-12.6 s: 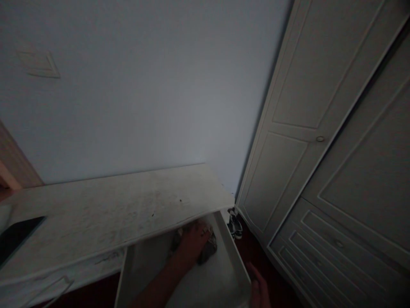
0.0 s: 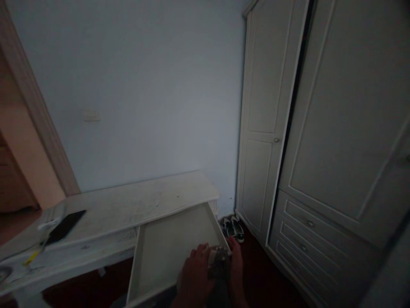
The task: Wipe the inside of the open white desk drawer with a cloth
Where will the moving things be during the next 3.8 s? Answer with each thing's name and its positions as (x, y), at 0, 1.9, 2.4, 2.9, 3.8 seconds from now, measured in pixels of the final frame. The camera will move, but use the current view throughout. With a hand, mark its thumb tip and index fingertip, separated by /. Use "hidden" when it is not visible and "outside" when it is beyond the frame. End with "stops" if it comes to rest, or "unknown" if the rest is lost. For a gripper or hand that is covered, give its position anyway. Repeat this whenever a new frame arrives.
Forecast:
gray-brown patterned cloth: (217, 264) (238, 247) (206, 252) (190, 261) (158, 279)
left hand: (210, 275)/(211, 248) (237, 252)/(232, 240) (216, 262)/(221, 252) unknown

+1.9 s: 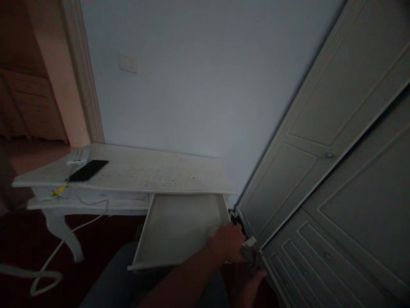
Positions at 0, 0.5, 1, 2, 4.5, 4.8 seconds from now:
gray-brown patterned cloth: (249, 254) (214, 245) (196, 247) (161, 249) hidden (160, 227)
left hand: (248, 259)/(242, 244) (223, 259)/(230, 252) unknown

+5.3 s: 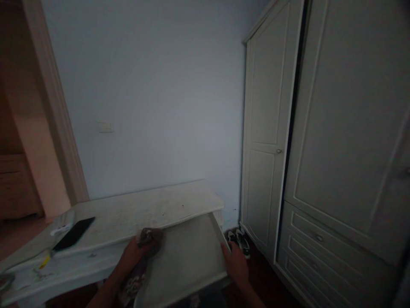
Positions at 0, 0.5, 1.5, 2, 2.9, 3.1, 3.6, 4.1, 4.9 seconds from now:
gray-brown patterned cloth: (145, 252) (181, 295) (150, 285) (145, 252) (224, 275) (215, 270) (156, 295) (178, 287) (210, 274)
left hand: (156, 244)/(155, 241) outside/(175, 275) (140, 282)/(147, 266) (148, 251)/(148, 248) (218, 282)/(219, 266) (217, 279)/(211, 268) outside/(155, 289) unknown

